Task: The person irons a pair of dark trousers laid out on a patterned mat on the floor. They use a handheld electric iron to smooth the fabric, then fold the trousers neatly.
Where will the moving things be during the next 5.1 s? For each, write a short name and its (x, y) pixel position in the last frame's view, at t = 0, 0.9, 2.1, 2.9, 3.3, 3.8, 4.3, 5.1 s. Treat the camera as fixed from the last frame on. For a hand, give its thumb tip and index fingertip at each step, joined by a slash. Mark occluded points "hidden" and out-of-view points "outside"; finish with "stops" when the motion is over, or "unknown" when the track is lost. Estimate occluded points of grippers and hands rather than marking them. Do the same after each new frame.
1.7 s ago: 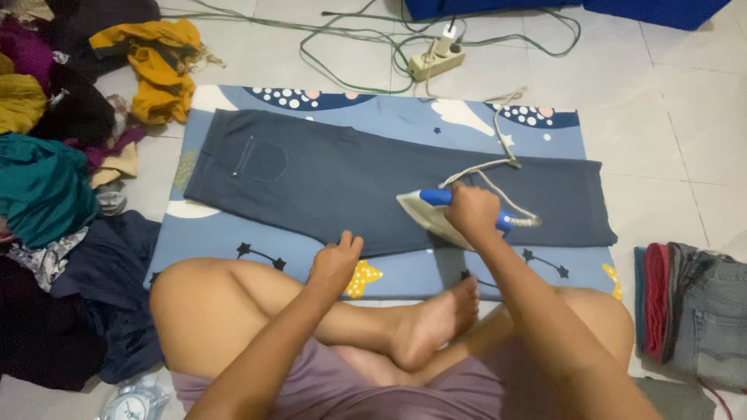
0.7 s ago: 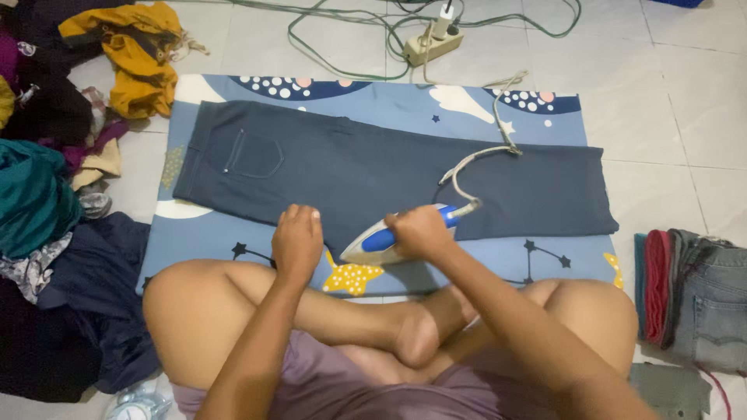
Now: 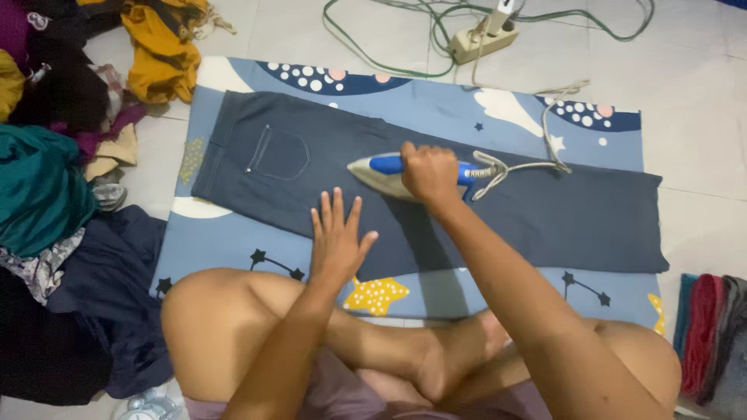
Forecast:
blue and white electric iron: (406, 177) (454, 244) (491, 170) (529, 232) (528, 165) (554, 241) (581, 184) (620, 240)
left hand: (374, 234)/(355, 199) (374, 238)/(352, 201) (459, 264)/(452, 225) (458, 272)/(469, 263) (460, 270)/(476, 259) (483, 263)/(498, 252) (497, 260)/(502, 255) (492, 261)/(514, 247)
right hand: (411, 155)/(410, 157) (464, 230)/(461, 228) (475, 131)/(500, 133) (507, 205)/(537, 206) (511, 131)/(540, 131) (530, 220)/(556, 219) (564, 157)/(594, 159) (593, 222)/(629, 222)

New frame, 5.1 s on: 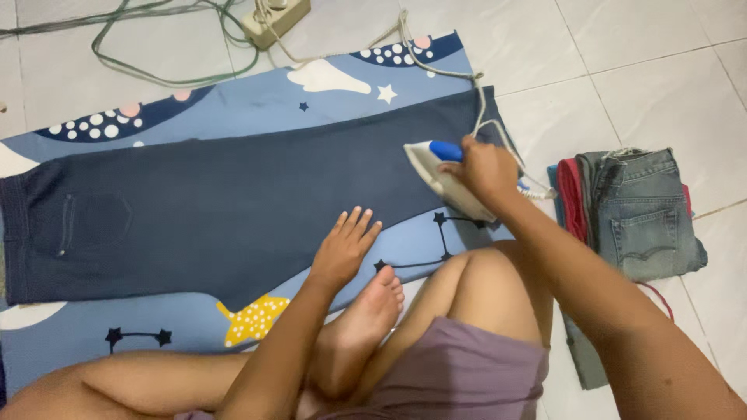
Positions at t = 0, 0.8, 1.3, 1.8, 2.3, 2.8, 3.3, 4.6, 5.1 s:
blue and white electric iron: (459, 181) (491, 142) (434, 187) (539, 115) (561, 106) (567, 116) (566, 128) stops
dark blue-grey trousers: (259, 204) (259, 204) (259, 204) (259, 204) (259, 204) (259, 204) (259, 204) (199, 211) (175, 218)
left hand: (362, 243)/(378, 221) (359, 237)/(380, 219) (362, 234)/(375, 220) (367, 233)/(377, 219) (368, 236)/(381, 220) (374, 232)/(388, 215) (377, 233)/(401, 215) (237, 202)/(232, 179) (36, 218)/(27, 189)
right hand: (437, 170)/(469, 157) (473, 130)/(501, 120) (433, 179)/(432, 173) (536, 89)/(548, 87) (559, 132)/(575, 116) (558, 143)/(577, 131) (533, 172)/(534, 172) (288, 223)/(294, 216) (292, 207)/(302, 198)

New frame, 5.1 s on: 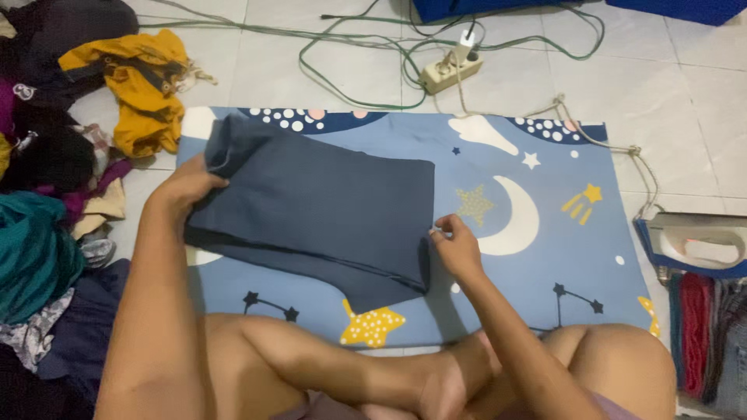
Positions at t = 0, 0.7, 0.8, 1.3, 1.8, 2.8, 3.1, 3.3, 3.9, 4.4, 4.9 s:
dark blue-grey trousers: (317, 212) (336, 211) (366, 219) (433, 240) (421, 234) (418, 236) (419, 233) stops
left hand: (228, 181)/(224, 155) (241, 194)/(210, 175) (265, 206)/(233, 184) (353, 236)/(330, 194) (326, 198)/(288, 191) (334, 223)/(296, 199) (329, 231)/(304, 204) (320, 226)/(304, 196) (330, 172)/(316, 181) (323, 168)/(316, 171) (392, 192)/(367, 157)
right hand: (433, 233)/(440, 227) (442, 215)/(454, 210) (476, 214)/(486, 208) (524, 247)/(536, 231) (502, 244)/(505, 236) (501, 244)/(503, 239) (486, 248)/(497, 216) (485, 246)/(495, 213) (507, 164)/(500, 159) (515, 163)/(517, 160) (426, 197)/(427, 167)

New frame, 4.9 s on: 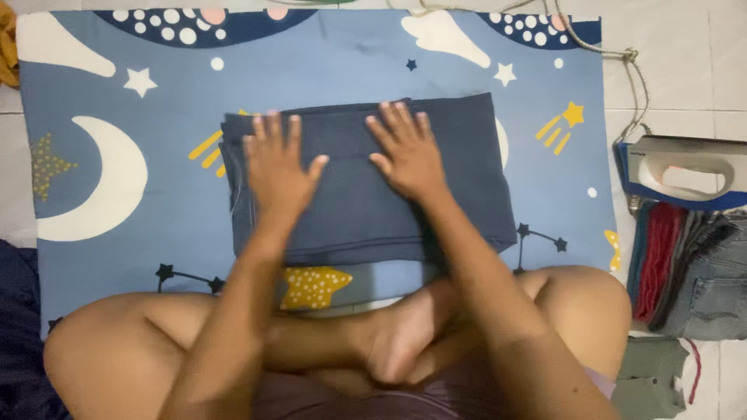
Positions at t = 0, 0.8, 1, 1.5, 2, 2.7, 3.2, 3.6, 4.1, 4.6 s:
blue and white electric iron: (689, 173) (689, 173) (689, 173) (689, 173) (695, 166) (531, 192) (461, 252) (503, 236) (394, 250) (324, 281)
left hand: (329, 154)/(293, 109) (335, 223)/(301, 187) (313, 227)/(275, 194) (386, 229)/(368, 189) (500, 239)/(502, 240) (378, 298)/(373, 292) (317, 227)/(286, 187) (299, 233)/(276, 190) (243, 222)/(225, 216) (245, 234)/(246, 215)
right hand: (373, 156)/(373, 118) (401, 215)/(410, 177) (489, 189)/(517, 174) (618, 185)/(613, 189) (672, 177)/(676, 179) (525, 181)/(532, 160) (458, 239)/(458, 226) (497, 208)/(511, 201) (401, 232)/(397, 219) (336, 254)/(333, 244)

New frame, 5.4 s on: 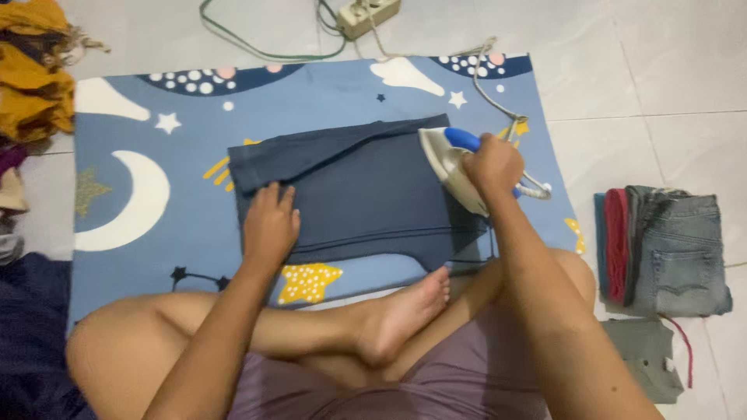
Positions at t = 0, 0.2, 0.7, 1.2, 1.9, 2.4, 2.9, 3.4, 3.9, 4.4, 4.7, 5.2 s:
blue and white electric iron: (463, 169) (444, 159) (446, 140) (441, 182) (354, 149) (354, 188) (301, 152) (378, 189) (437, 174) (434, 130) (463, 170) (542, 148)
left hand: (297, 213)/(290, 186) (292, 187)/(277, 154) (293, 178)/(269, 149) (282, 181)/(264, 157) (273, 185)/(252, 159) (264, 183)/(249, 165) (263, 186)/(246, 164) (262, 187)/(247, 163) (315, 182)/(304, 153) (315, 183)/(302, 154) (303, 188)/(288, 161) (253, 198)/(224, 180)
right hand: (473, 155)/(481, 150) (454, 146)/(459, 139) (456, 126)/(464, 120) (444, 177)/(453, 166) (335, 126)/(361, 119) (341, 184)/(368, 169) (283, 147)/(309, 131) (367, 181)/(395, 170) (428, 165)/(455, 153) (419, 104)/(446, 103) (452, 150)/(478, 149) (507, 155)/(514, 130)

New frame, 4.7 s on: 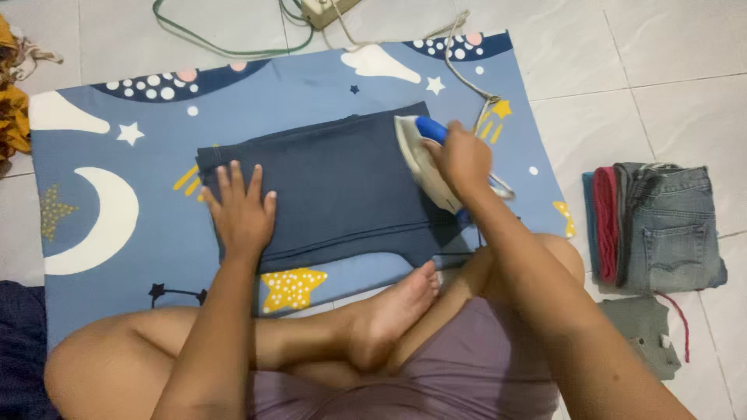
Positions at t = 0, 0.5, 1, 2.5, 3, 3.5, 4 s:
blue and white electric iron: (435, 163) (515, 135) (496, 147) stops
dark blue-grey trousers: (329, 187) (329, 187) (328, 197) (358, 185) (363, 182) (352, 158) (324, 180)
left hand: (271, 194)/(253, 167) (219, 209)/(185, 193) (228, 198)/(186, 196) (338, 208)/(321, 165) (327, 141)/(322, 96) (296, 158)/(298, 144) (276, 224)/(268, 211)
right hand: (423, 143)/(450, 140) (482, 143)/(486, 117) (318, 161)/(310, 136) (378, 145)/(392, 124) (401, 187)/(426, 164) (422, 123)/(430, 100) (469, 182)/(478, 156)

